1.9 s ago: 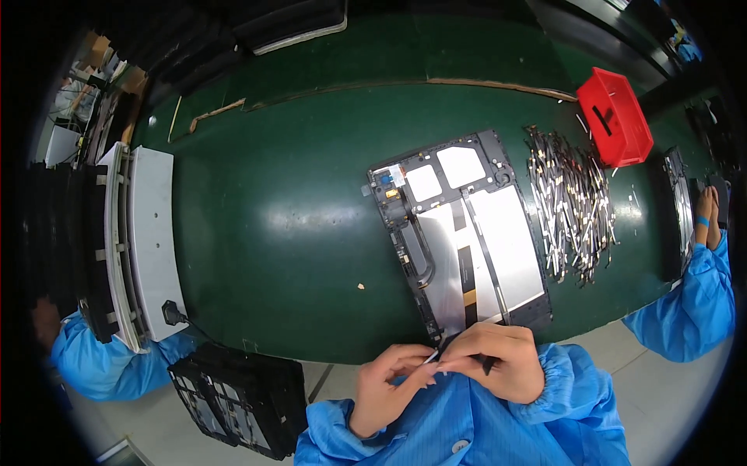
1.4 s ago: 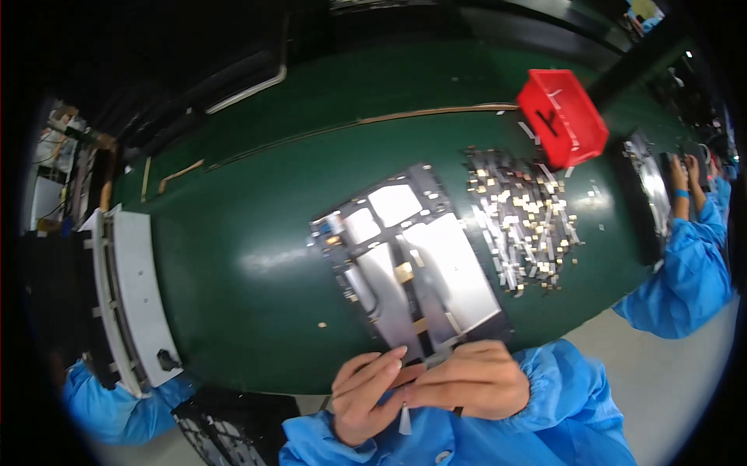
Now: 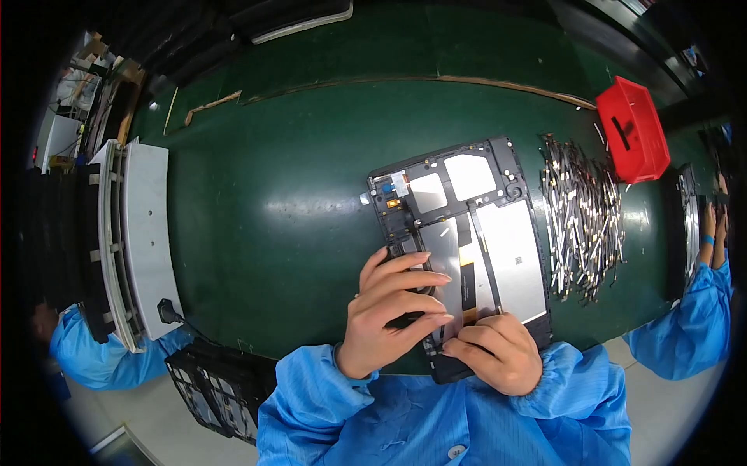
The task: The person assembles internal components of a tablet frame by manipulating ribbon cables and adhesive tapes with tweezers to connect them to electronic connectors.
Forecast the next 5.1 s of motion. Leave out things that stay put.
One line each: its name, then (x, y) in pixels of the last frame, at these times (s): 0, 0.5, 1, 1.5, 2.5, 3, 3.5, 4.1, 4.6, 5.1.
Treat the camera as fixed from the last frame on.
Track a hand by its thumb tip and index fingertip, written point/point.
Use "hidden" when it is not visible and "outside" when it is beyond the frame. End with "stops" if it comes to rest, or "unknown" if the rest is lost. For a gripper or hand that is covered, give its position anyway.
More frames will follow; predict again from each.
black tablet frame with silver panels: (465, 253) (464, 252) (463, 250) (461, 253) (464, 255) (459, 249) (561, 22) outside outside outside
thin black ribbon cable: (442, 326) (447, 307) (447, 305) (446, 292) (437, 287) (431, 271) (539, 19) outside outside hidden
left hand: (444, 316)/(436, 311) (448, 294)/(449, 291) (450, 294)/(450, 289) (451, 291)/(453, 269) (440, 299)/(439, 254) (435, 330)/(386, 278) (477, 194)/(455, 137) (467, 198)/(474, 163) (454, 187)/(468, 171) (431, 176)/(444, 166)
right hand: (463, 358)/(452, 344) (465, 359)/(450, 347) (465, 358)/(451, 346) (461, 359)/(452, 345) (438, 387)/(447, 340) (524, 291)/(539, 242) (640, 66)/(607, 49) outside outside unknown

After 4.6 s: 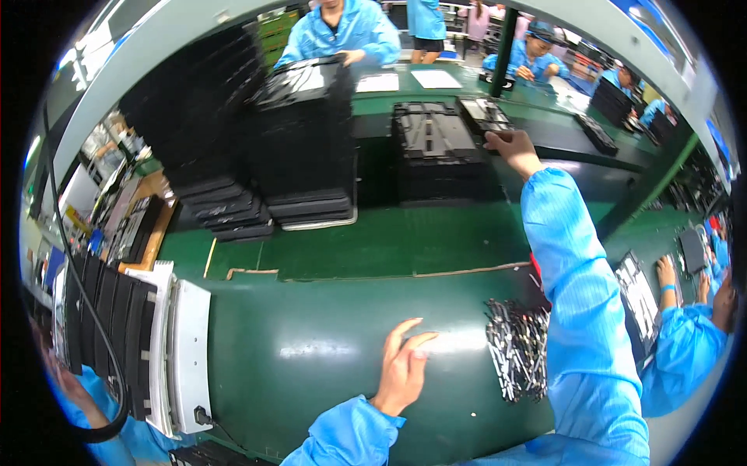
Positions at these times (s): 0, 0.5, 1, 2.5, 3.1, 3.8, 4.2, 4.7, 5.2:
black tablet frame with silver panels: (637, 297) (637, 297) (618, 290) (451, 388) (440, 390) (442, 391) (436, 390) (439, 386) (439, 384)
thin black ribbon cable: hidden hidden hidden hidden hidden (534, 398) (490, 427) (464, 414) (457, 415)
black tweezers: hidden hidden hidden hidden hidden (555, 387) (496, 439) (455, 451) (450, 448)
left hand: (423, 348)/(433, 335) (408, 344)/(417, 334) (531, 402)/(535, 393) (427, 447)/(413, 414) (420, 436)/(378, 403) outside/(409, 454) outside/(423, 460) (409, 465)/(418, 460) (422, 451)/(411, 448)
right hand: (485, 134)/(487, 137) (671, 269)/(658, 263) (637, 279)/(636, 289) (577, 384)/(571, 386) (521, 376)/(529, 371) (533, 402)/(534, 401) (463, 450)/(465, 444) (444, 455)/(443, 446) (442, 451)/(444, 440)

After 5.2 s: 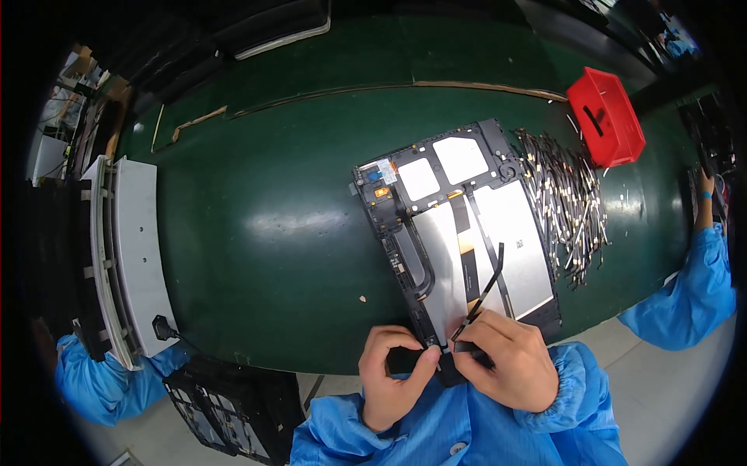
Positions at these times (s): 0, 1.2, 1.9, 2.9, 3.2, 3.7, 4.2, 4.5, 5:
thin black ribbon cable: (482, 297) (445, 282) (426, 296) (443, 374) (455, 415) (451, 369) (445, 320) (445, 319) (451, 310)
black tweezers: (472, 351) (455, 350) (453, 352) (494, 386) hidden hidden hidden hidden hidden
right hand: (460, 354)/(463, 337) (462, 356)/(459, 342) (459, 357)/(454, 340) (466, 378)/(451, 368) (562, 331)/(556, 323) (599, 219)/(594, 196) (472, 356)/(462, 340) stops

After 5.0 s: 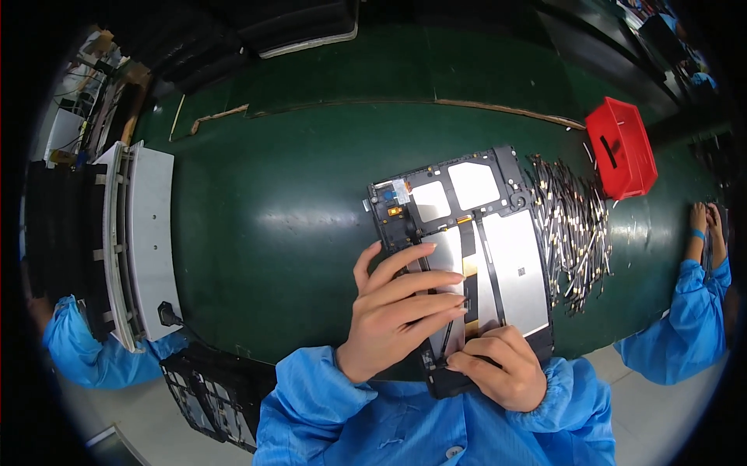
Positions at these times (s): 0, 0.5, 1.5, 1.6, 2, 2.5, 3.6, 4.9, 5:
black tablet frame with silver panels: (463, 263) (464, 264) (461, 266) (461, 266) (461, 266) (462, 270) outside outside outside
thin black ribbon cable: (449, 326) (447, 319) (448, 293) (451, 293) (446, 296) (441, 293) outside hidden hidden
left hand: (453, 312)/(456, 303) (450, 303)/(452, 300) (440, 337)/(448, 289) (448, 318)/(450, 272) (448, 302)/(449, 252) (433, 356)/(385, 285) (405, 225)/(380, 161) (436, 265)/(432, 229) (445, 290)/(442, 260)
right hand: (466, 375)/(456, 356) (466, 375)/(454, 357) (458, 383)/(454, 364) (455, 386)/(457, 358) (436, 416)/(446, 365) (520, 308)/(535, 271) outside (574, 272)/(584, 274) (573, 270)/(583, 275)

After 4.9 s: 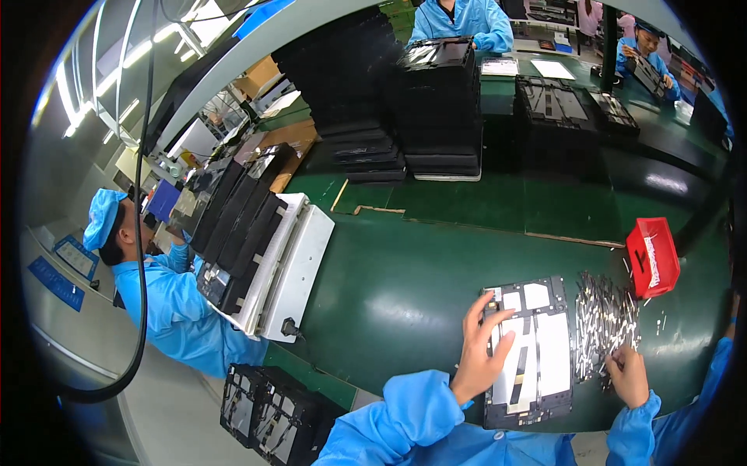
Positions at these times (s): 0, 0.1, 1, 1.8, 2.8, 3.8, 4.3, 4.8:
thin black ribbon cable: hidden hidden hidden (539, 408) (551, 383) (527, 364) (509, 373) (499, 372)
black tweezers: hidden hidden (630, 372) (571, 414) (537, 402) (509, 401) (503, 403) (500, 401)
left hand: (509, 333)/(511, 311) (512, 352)/(514, 331) (574, 421)/(584, 403) (536, 418)/(534, 414) (476, 440)/(481, 405) (483, 402)/(481, 388) stops
right hand: (610, 361)/(618, 362) (610, 359)/(617, 363) (619, 361)/(619, 369) (547, 410)/(552, 406) (517, 393)/(521, 386) (502, 404)/(508, 396) (500, 407)/(504, 400) (500, 406)/(501, 396)

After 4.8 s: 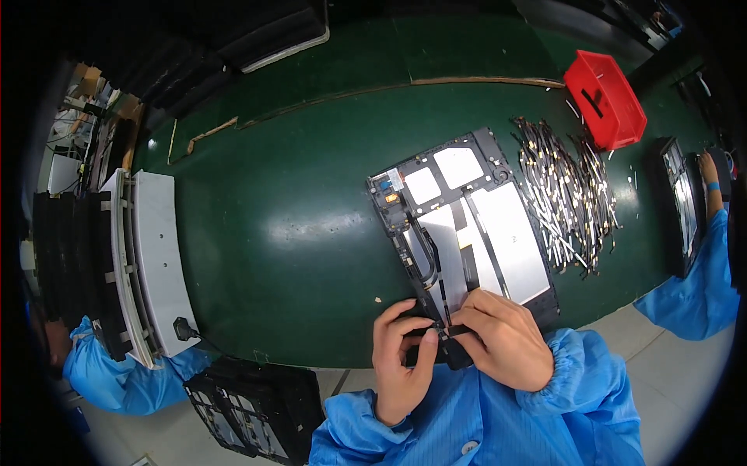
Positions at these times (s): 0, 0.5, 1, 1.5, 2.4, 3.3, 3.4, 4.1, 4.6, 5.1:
thin black ribbon cable: (442, 289) (452, 273) (445, 355) (448, 349) (484, 382) (451, 312) (450, 312) (453, 315) (453, 299) (454, 299)
black tweezers: (460, 330) (479, 333) (478, 336) (492, 348) (548, 372) hidden hidden hidden hidden hidden
left hand: (433, 332)/(428, 319) (444, 331)/(441, 321) (440, 360)/(436, 342) (441, 357)/(443, 342) (467, 355)/(480, 334) (446, 306)/(446, 296) (444, 306)/(446, 296) (450, 304)/(449, 293) (454, 275)/(453, 267) (456, 274)/(452, 268)
right hand: (462, 336)/(459, 323) (463, 335)/(463, 325) (454, 336)/(464, 325) (456, 349)/(462, 341) (527, 358)/(523, 360) (491, 335)/(487, 322) (477, 341)/(474, 328) (477, 346)/(462, 330) stops

